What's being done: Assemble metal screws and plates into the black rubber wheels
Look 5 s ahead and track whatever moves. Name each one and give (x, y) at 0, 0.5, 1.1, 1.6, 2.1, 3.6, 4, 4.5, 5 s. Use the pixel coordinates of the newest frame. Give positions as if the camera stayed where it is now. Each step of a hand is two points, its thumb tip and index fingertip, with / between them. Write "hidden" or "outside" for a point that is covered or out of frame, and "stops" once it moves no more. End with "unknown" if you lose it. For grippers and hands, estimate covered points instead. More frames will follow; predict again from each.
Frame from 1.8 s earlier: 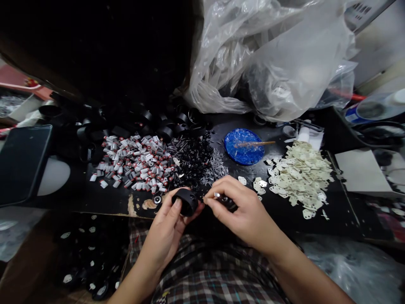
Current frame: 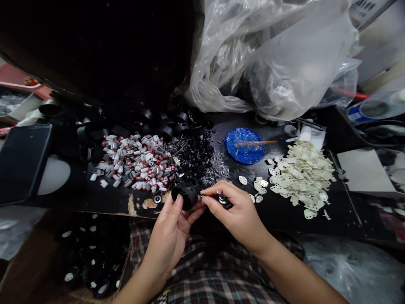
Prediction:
black rubber wheel: (184, 196) (190, 205) (190, 205) (182, 202) (188, 231) (204, 198) (205, 198) (206, 196) (196, 194)
small dark-handled metal screwdriver: (224, 201) (225, 210) (219, 211) (211, 205) (214, 230) (224, 204) (218, 207) (263, 198) (226, 211)
small cream oval plate: hidden hidden hidden hidden hidden hidden (253, 197) (249, 195) (211, 201)
left hand: (181, 195)/(187, 189) (188, 199)/(193, 192) (190, 199)/(195, 193) (182, 196)/(185, 190) (177, 229)/(190, 216) (203, 205)/(199, 191) (207, 208)/(205, 196) (201, 201)/(205, 193) (192, 198)/(195, 192)
right hand: (205, 197)/(201, 196) (204, 208)/(200, 208) (206, 206)/(201, 208) (209, 214)/(198, 205) (215, 232)/(209, 246) (214, 200)/(212, 204) (210, 201)/(209, 207) (253, 195)/(253, 199) (215, 208)/(210, 207)

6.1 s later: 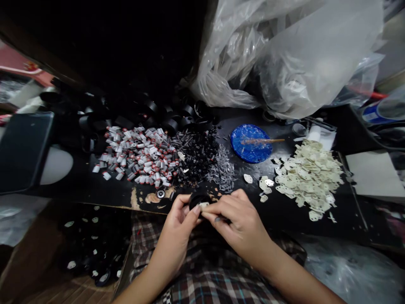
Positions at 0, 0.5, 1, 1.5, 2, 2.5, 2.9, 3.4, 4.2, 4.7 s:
black rubber wheel: hidden hidden (80, 152) (183, 194) (150, 188) (151, 185) (157, 179) (155, 180) (156, 184) (148, 172)
small dark-handled metal screwdriver: (221, 220) (215, 216) (215, 212) (206, 198) (200, 190) (195, 181) (191, 175) (193, 179) (190, 177) (189, 176)
left hand: (198, 209)/(195, 204) (97, 176)/(95, 162) (99, 162)/(90, 155) (174, 199)/(177, 185) (148, 187)/(146, 178) (150, 186)/(146, 176) (153, 183)/(153, 172) (155, 183)/(156, 173) (154, 185)/(155, 177) (148, 175)/(149, 168)
right hand: (209, 218)/(205, 223) (196, 214)/(191, 219) (197, 212)/(193, 215) (189, 197)/(187, 192) (173, 164)/(174, 155) (173, 161)/(173, 158) (175, 178)/(178, 177) (181, 178)/(173, 174) (180, 160)/(182, 159) (181, 174)/(181, 175)

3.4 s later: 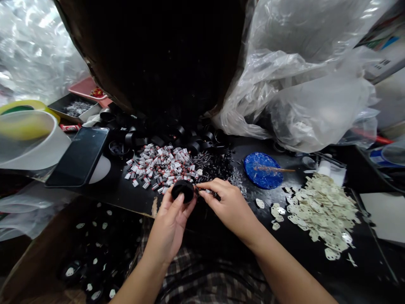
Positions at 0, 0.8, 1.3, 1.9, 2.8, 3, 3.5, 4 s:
black rubber wheel: (182, 191) (180, 195) (178, 182) (186, 188) (209, 199) (209, 199) (211, 199) (212, 202)
small dark-handled metal screwdriver: (213, 194) (210, 192) (208, 191) (228, 194) hidden hidden (283, 180) (260, 201)
thin dark metal screw: hidden hidden (200, 187) (206, 186) (267, 168) (264, 168) (261, 173) (232, 194)
left hand: (183, 193)/(182, 184) (180, 195)/(180, 188) (178, 185)/(179, 179) (186, 188)/(188, 182) (211, 200)/(207, 191) (209, 200)/(206, 191) (210, 197)/(208, 190) (210, 200)/(215, 195)
right hand: (202, 192)/(195, 187) (201, 176)/(202, 175) (202, 189)/(201, 190) (214, 190)/(212, 191) (275, 170)/(275, 172) (270, 169)/(270, 170) (268, 174)/(268, 178) (237, 195)/(236, 198)

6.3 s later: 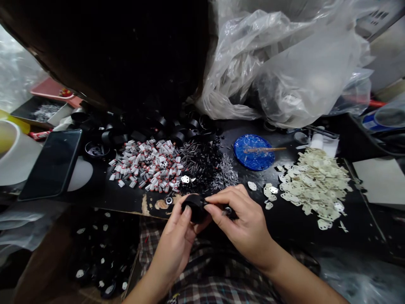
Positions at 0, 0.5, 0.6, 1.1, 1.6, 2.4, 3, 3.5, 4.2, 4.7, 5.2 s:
black rubber wheel: (194, 208) (196, 216) (196, 216) (190, 205) (194, 217) (202, 202) (203, 195) (215, 201) (217, 204) (211, 206) (194, 182)
small dark-handled metal screwdriver: (228, 212) (229, 212) (230, 217) (216, 206) (217, 223) (234, 206) (238, 209) (225, 214) (235, 218) (224, 212) (263, 189)
left hand: (189, 205)/(192, 197) (195, 210)/(200, 205) (194, 210)/(200, 205) (187, 201)/(191, 196) (190, 220)/(195, 210) (203, 202)/(204, 196) (204, 204)/(201, 191) (215, 213)/(212, 200) (216, 212)/(215, 201) (207, 213)/(207, 202) (190, 189)/(190, 178)
right hand: (209, 206)/(207, 204) (207, 216)/(210, 216) (208, 216)/(209, 217) (214, 217)/(202, 204) (220, 227)/(212, 237) (226, 204)/(227, 207) (224, 205)/(221, 208) (223, 208)/(220, 215) (227, 209)/(221, 210) (221, 208)/(216, 212) (256, 188)/(255, 184)

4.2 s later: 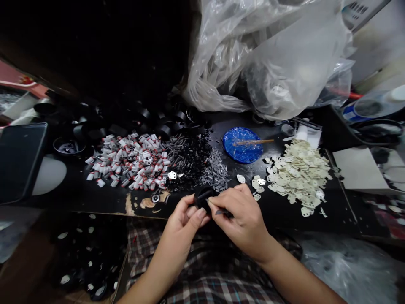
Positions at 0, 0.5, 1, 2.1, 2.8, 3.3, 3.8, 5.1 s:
black rubber wheel: (204, 199) (199, 202) (180, 178) (190, 188) (199, 196) (113, 238) hidden hidden
small dark-handled metal screwdriver: (223, 213) (212, 207) (251, 182) (219, 206) (218, 216) (208, 225) (211, 217) (198, 160)
small cream oval plate: (241, 178) (241, 178) (242, 178) (204, 196) (202, 199) (114, 241) hidden hidden
left hand: (204, 208)/(203, 197) (194, 209)/(195, 198) (176, 186)/(176, 174) (187, 193)/(189, 187) (199, 200)/(192, 196) (113, 241)/(115, 230) (112, 139)/(116, 128) (152, 183)/(151, 165)
right hand: (214, 204)/(208, 206) (209, 204)/(204, 208) (245, 181)/(243, 177) (212, 201)/(204, 202) (211, 205)/(203, 207) (184, 225)/(178, 230) (191, 217)/(188, 223) (180, 164)/(184, 161)

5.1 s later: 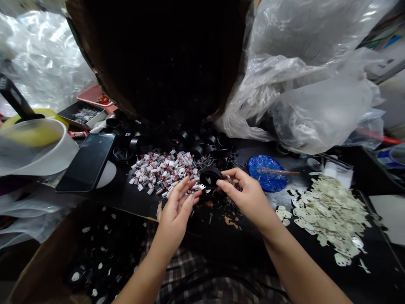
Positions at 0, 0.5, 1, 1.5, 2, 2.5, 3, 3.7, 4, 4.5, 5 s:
black rubber wheel: (210, 177) (196, 190) (199, 191) (196, 180) (179, 206) (181, 200) (189, 205) (191, 200) (191, 199) (195, 200) (202, 203)
small dark-handled metal screwdriver: (233, 182) (218, 200) (219, 202) (219, 192) (214, 201) (211, 200) (216, 194) (223, 185) (225, 189) (230, 198) (238, 207)
small white and red plastic part: hidden hidden hidden hidden (199, 197) (198, 201) (204, 205) (206, 201) (206, 198) (212, 201) (220, 203)
left hand: (192, 195)/(190, 179) (191, 194)/(189, 186) (197, 199)/(193, 188) (192, 189)/(191, 175) (178, 204)/(177, 199) (181, 198)/(181, 191) (190, 204)/(188, 196) (190, 199)/(190, 192) (190, 197)/(190, 190) (193, 199)/(196, 192) (202, 203)/(202, 197)
right hand: (218, 182)/(218, 180) (218, 207)/(211, 192) (207, 203)/(204, 197) (219, 195)/(216, 193) (210, 202)/(209, 200) (203, 202)/(201, 195) (216, 178)/(208, 174) (219, 182)/(211, 179) (209, 181)/(206, 179) (221, 200)/(217, 197) (224, 203)/(221, 200)

